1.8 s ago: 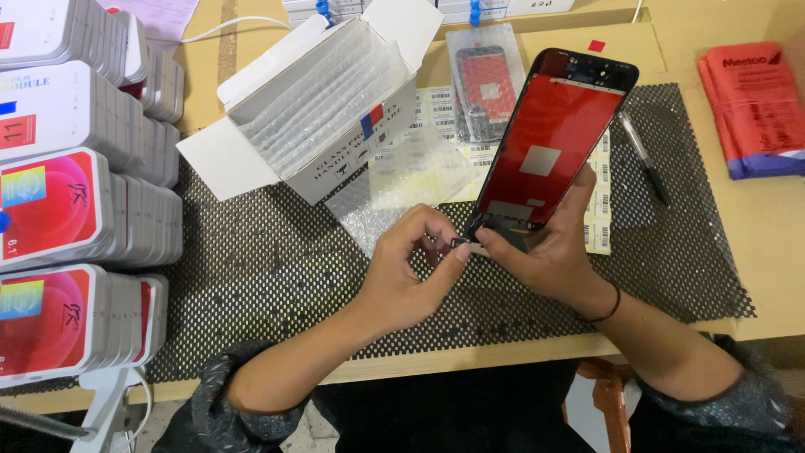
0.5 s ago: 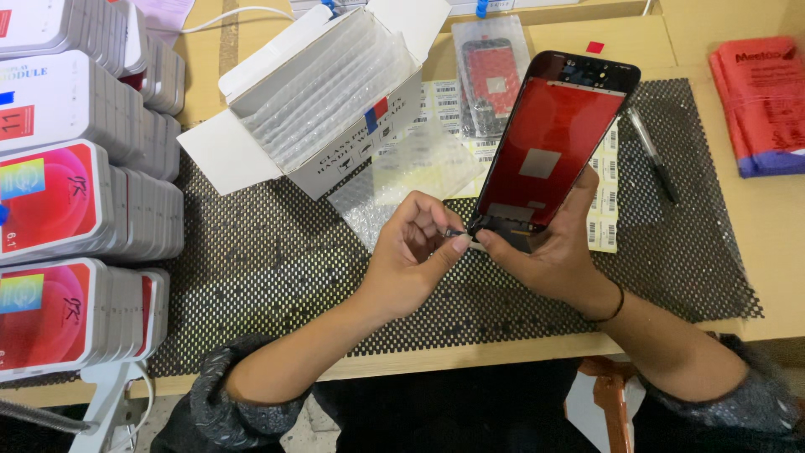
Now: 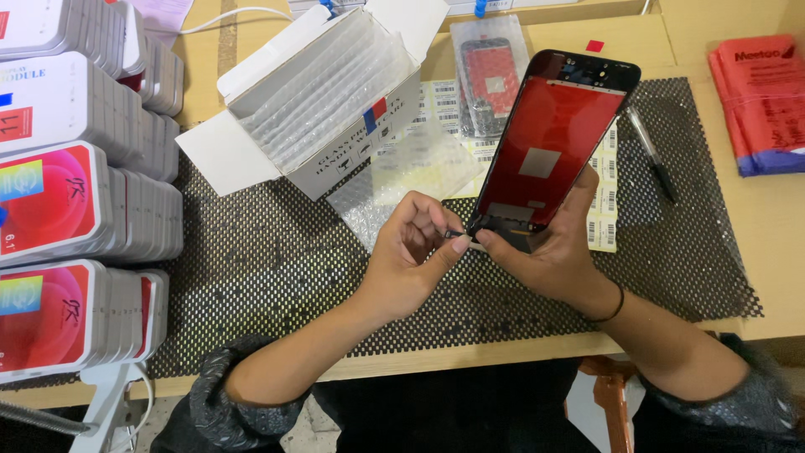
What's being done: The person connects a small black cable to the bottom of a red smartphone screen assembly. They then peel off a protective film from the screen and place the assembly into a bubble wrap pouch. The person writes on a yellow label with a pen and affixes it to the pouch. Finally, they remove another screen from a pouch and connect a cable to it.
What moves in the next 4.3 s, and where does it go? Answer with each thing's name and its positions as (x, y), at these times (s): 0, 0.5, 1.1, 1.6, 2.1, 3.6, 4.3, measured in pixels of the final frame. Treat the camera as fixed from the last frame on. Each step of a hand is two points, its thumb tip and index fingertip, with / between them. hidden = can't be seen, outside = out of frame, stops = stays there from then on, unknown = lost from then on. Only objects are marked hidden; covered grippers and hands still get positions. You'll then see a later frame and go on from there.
red-backed smartphone screen assembly: (548, 147) (549, 148) (580, 149) (580, 153) (578, 161) (534, 212) (536, 231)
left hand: (467, 239)/(441, 225) (468, 242)/(441, 226) (462, 247)/(464, 234) (464, 246)/(462, 231) (464, 248)/(459, 233) (463, 250)/(459, 232) (463, 249)/(455, 240)
right hand: (480, 239)/(552, 153) (481, 240)/(549, 155) (500, 239)/(599, 165) (502, 241)/(616, 173) (508, 264)/(622, 189) (508, 281)/(523, 204) (498, 282)/(518, 229)

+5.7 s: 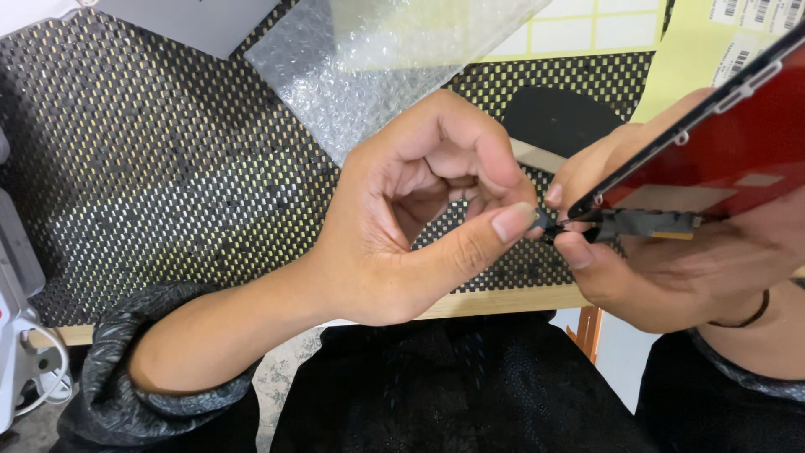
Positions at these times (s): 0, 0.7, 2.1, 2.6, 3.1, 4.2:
left hand: (523, 217)/(507, 185) (522, 212)/(499, 184) (549, 219)/(579, 147) unknown
right hand: (550, 238)/(567, 221) (558, 240)/(571, 218) (648, 97)/outside unknown

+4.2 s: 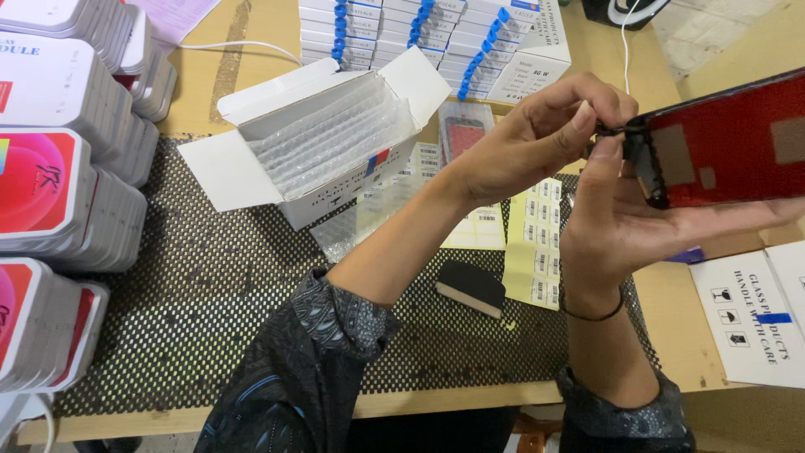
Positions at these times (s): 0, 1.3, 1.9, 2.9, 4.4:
red-backed smartphone screen assembly: (748, 143) (757, 133) (775, 126) (504, 210) (512, 208)
left hand: (589, 117)/(611, 127) (589, 111)/(616, 121) (571, 137)/(614, 133) (457, 263)/(459, 252) (453, 303)/(478, 247)
right hand: (626, 131)/outside (619, 133)/outside (602, 160)/(768, 146) (449, 300)/(459, 259) (481, 278)/(527, 218)

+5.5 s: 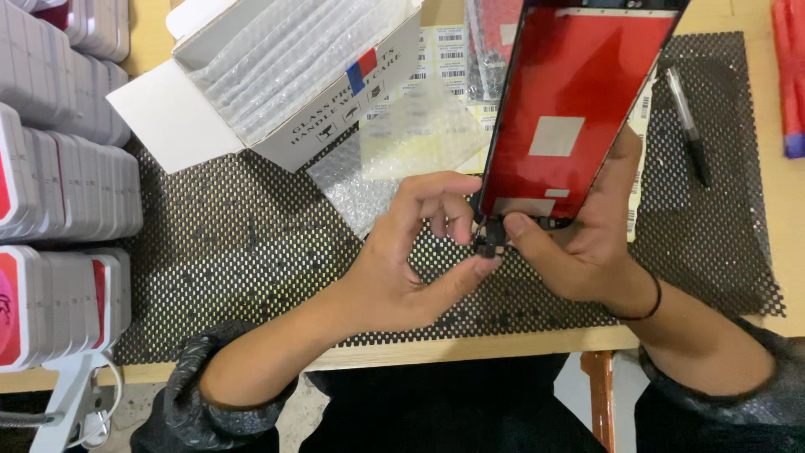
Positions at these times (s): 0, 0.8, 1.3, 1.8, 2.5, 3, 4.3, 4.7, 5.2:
red-backed smartphone screen assembly: (563, 113) (532, 119) (473, 131) (471, 127) (487, 125) (487, 128) (501, 112) (496, 119) (490, 124)
left hand: (487, 261)/(474, 188) (454, 255)/(450, 159) (460, 203)/(476, 182) (457, 198)/(470, 175) (469, 247)/(461, 174) (472, 223)/(465, 184) (455, 209)/(458, 166) (455, 206)/(455, 164) (462, 210)/(445, 172)
right hand: (516, 215)/(603, 120) (507, 210)/(552, 126) (500, 197)/(487, 149) (491, 195)/(480, 133) (499, 196)/(501, 134) (500, 199)/(507, 139) (496, 188)/(518, 120) (486, 189)/(508, 117) (485, 195)/(504, 126)

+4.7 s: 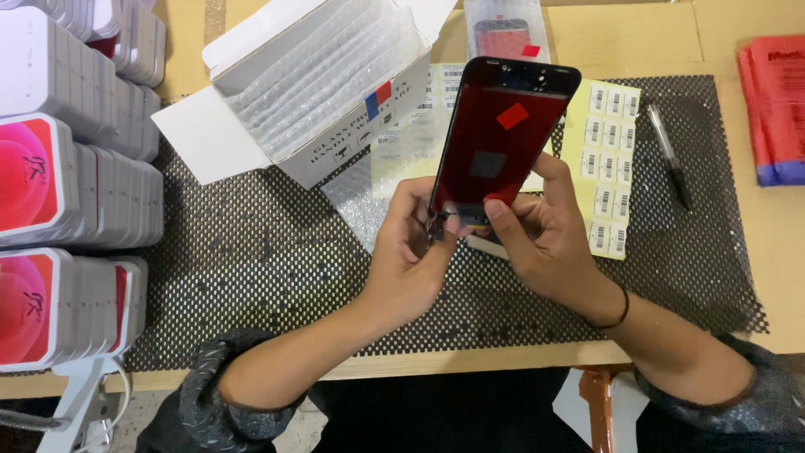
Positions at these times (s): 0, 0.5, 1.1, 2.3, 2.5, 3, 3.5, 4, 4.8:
red-backed smartphone screen assembly: (498, 145) (493, 150) (521, 152) (570, 143) (571, 139) (590, 134) (592, 131) (551, 133) (541, 130)
left hand: (462, 221)/(462, 183) (467, 225)/(452, 190) (494, 242)/(460, 186) (476, 238)/(472, 205) (475, 241)/(466, 208) (476, 243)/(461, 219) (479, 247)/(462, 215) (500, 256)/(486, 220) (456, 247)/(459, 215)
right hand: (489, 206)/(508, 143) (488, 212)/(505, 151) (510, 210)/(541, 146) (497, 221)/(579, 150) (495, 216)/(578, 147) (506, 214)/(603, 135) (506, 214)/(603, 135) (509, 208)/(567, 134) (545, 185)/(561, 127)

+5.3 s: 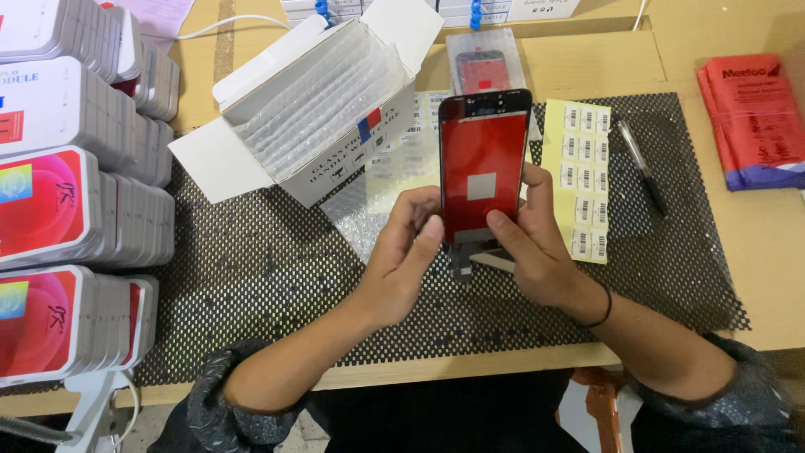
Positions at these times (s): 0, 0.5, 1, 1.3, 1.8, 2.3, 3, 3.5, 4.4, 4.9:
red-backed smartphone screen assembly: (483, 171) (465, 178) (442, 171) (471, 156) (461, 163) (460, 165) (454, 171) (453, 168) (453, 167) (490, 180)
left hand: (436, 222)/(457, 188) (446, 218)/(452, 202) (429, 209)/(428, 176) (440, 277)/(447, 175) (457, 232)/(439, 185) (458, 229)/(445, 198) (459, 234)/(435, 201) (451, 230)/(428, 199) (452, 239)/(425, 195) (458, 237)/(454, 183)
right hand: (499, 213)/(498, 164) (487, 219)/(480, 184) (482, 222)/(461, 198) (503, 198)/(482, 179) (474, 238)/(472, 192) (485, 226)/(474, 190) (469, 248)/(460, 201) (468, 248)/(458, 203) (468, 260)/(462, 202) (521, 209)/(516, 148)

